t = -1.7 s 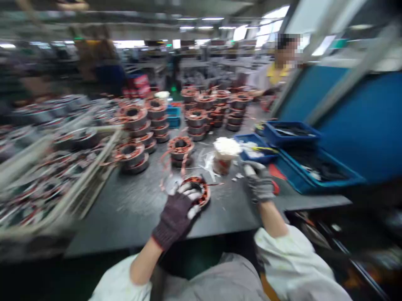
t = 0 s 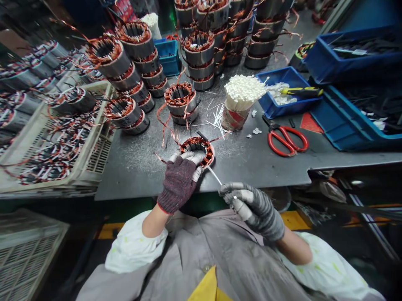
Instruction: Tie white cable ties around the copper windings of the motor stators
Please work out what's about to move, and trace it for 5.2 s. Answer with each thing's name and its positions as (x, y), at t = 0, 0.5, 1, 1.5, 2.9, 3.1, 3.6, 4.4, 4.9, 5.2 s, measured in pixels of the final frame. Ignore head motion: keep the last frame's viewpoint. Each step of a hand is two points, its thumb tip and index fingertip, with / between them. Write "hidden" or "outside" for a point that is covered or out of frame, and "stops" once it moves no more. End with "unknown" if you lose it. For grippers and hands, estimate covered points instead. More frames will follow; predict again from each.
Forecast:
copper-wound motor stator: (197, 155) (197, 153) (196, 154) (196, 153) (204, 162) (203, 159) (197, 160) (195, 155) stops
white cable tie: (215, 176) (205, 167) (206, 166) (206, 163) (217, 172) (241, 163) (223, 134) stops
white cable tie: hidden hidden hidden hidden hidden hidden hidden (240, 124) (205, 171) (204, 173)
left hand: (200, 168)/(202, 157) (199, 159)/(193, 147) (200, 159)/(199, 152) (203, 169)/(207, 160) (196, 178)/(198, 169) (197, 175)/(197, 171) (198, 176)/(203, 173) (196, 171)/(203, 163) (198, 170)/(201, 164) (198, 167)/(185, 147)
right hand: (229, 197)/(221, 198) (214, 177)/(207, 178) (211, 167)/(210, 167) (208, 164)/(206, 163) (217, 169)/(212, 162) (212, 165)/(207, 168) (219, 152)/(214, 143) (264, 141)/(260, 142) (215, 187)/(211, 189) (208, 184)/(206, 182)

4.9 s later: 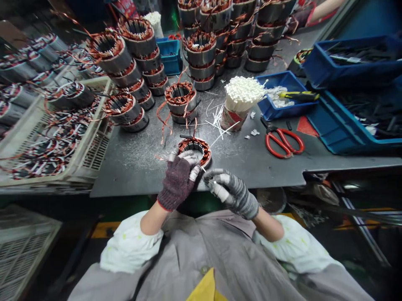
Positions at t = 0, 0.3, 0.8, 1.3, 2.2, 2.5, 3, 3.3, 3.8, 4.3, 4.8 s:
white cable tie: (203, 170) (201, 172) (203, 167) (201, 167) (203, 168) (204, 168) (202, 167) (203, 167) (202, 160) (201, 154) (217, 147)
left hand: (197, 169)/(200, 163) (196, 167)/(185, 146) (200, 166)/(202, 161) (199, 168)/(201, 163) (200, 170)/(203, 163) (200, 170)/(203, 164) (201, 170)/(203, 163) (201, 171)/(205, 163) (202, 169)/(204, 162) (202, 167)/(199, 166) (187, 169)/(193, 169)
right hand: (213, 186)/(209, 188) (206, 183)/(204, 181) (207, 168)/(209, 169) (207, 169)/(208, 169) (207, 168)/(207, 168) (209, 169)/(209, 168) (206, 167)/(209, 168) (206, 167)/(207, 167) unknown

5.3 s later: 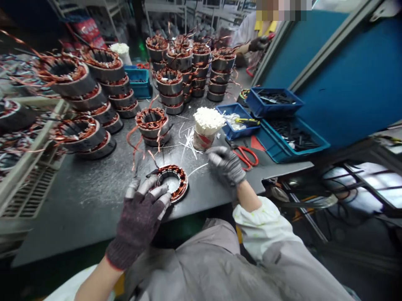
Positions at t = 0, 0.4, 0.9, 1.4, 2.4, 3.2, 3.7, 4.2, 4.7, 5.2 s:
copper-wound motor stator: (171, 184) (172, 180) (173, 180) (174, 178) (169, 181) (167, 186) (168, 184) (180, 190) (175, 185) (174, 182)
red-handled scissors: (245, 155) (245, 155) (245, 155) (245, 155) (245, 155) (245, 155) (245, 155) (245, 155) (226, 168) (204, 184)
white cable tie: hidden (226, 122) (193, 182) (185, 201) (184, 191) (198, 188) (182, 193) (216, 177) (216, 177) hidden
left hand: (162, 203)/(171, 197) (167, 198)/(176, 189) (171, 200)/(179, 187) (170, 195)/(175, 188) (179, 193)/(182, 183) (184, 196)/(182, 188) (176, 196)/(177, 191) (185, 200)/(182, 199) (175, 195)/(172, 186) (170, 193)/(170, 192)
right hand: (206, 154)/(206, 153) (233, 116)/(231, 115) (212, 217)/(206, 220) (201, 223)/(193, 226) (185, 195)/(187, 195) unknown

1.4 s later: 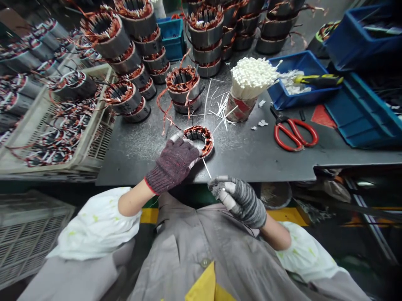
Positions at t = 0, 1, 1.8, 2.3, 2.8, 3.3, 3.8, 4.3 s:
copper-wound motor stator: (197, 143) (192, 144) (191, 150) (191, 148) (202, 155) (196, 147) (196, 146) (193, 146)
red-handled scissors: (291, 130) (291, 130) (291, 130) (291, 130) (291, 130) (259, 144) (229, 156) (230, 151)
white cable tie: (207, 169) (206, 160) (222, 160) (204, 161) (246, 150) (246, 150) hidden hidden
left hand: (192, 161)/(198, 155) (201, 160)/(205, 150) (206, 164)/(205, 156) (198, 162)/(200, 158) (206, 166)/(204, 166) (196, 160)/(194, 151) (192, 158)/(192, 158) (191, 158)/(192, 157)
right hand: (219, 190)/(210, 191) (207, 161)/(209, 163) unknown

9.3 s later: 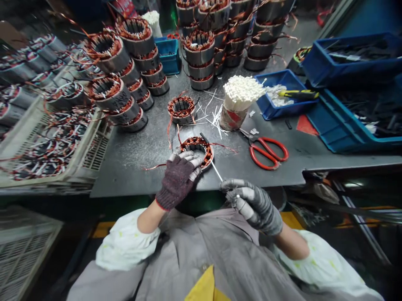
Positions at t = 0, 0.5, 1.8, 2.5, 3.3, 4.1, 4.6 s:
white cable tie: (217, 171) (206, 171) (205, 162) (206, 171) (214, 136) (218, 135) (218, 135)
left hand: (198, 169)/(203, 160) (198, 165)/(198, 153) (206, 170)/(208, 162) (202, 171)/(202, 168) (203, 181)/(206, 176) (192, 171)/(199, 164) (193, 171)/(199, 165)
right hand: (234, 199)/(227, 200) (221, 189)/(214, 193) (208, 168)/(210, 170) (209, 173)/(208, 178) (207, 161)/(203, 165) (264, 87)/(265, 85) (271, 90)/(267, 88)

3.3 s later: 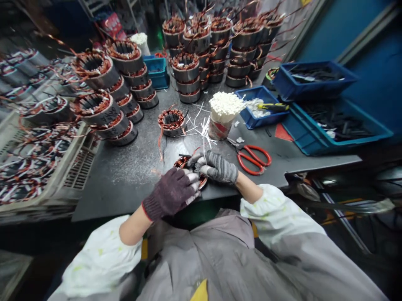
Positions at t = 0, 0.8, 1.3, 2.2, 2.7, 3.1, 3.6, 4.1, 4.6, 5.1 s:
copper-wound motor stator: (192, 171) (183, 167) stops
white cable tie: hidden hidden (244, 114) (213, 167) (204, 191) (199, 191) (193, 189) (194, 181) (196, 181) (197, 182)
left hand: (197, 192)/(199, 187) (185, 183)/(192, 176) (186, 183)/(192, 176) (189, 183)/(192, 176) (188, 183)/(191, 177) (188, 183)/(190, 177) (185, 181)/(184, 164) (189, 178)/(193, 171) (192, 183)/(197, 173) (192, 183)/(197, 173)
right hand: (199, 172)/(196, 176) (243, 103)/(245, 101) (250, 107)/(246, 105) (218, 180)/(211, 175) (221, 222)/(214, 221) (213, 211)/(208, 215) (200, 218)/(188, 219) (196, 183)/(199, 182) stops

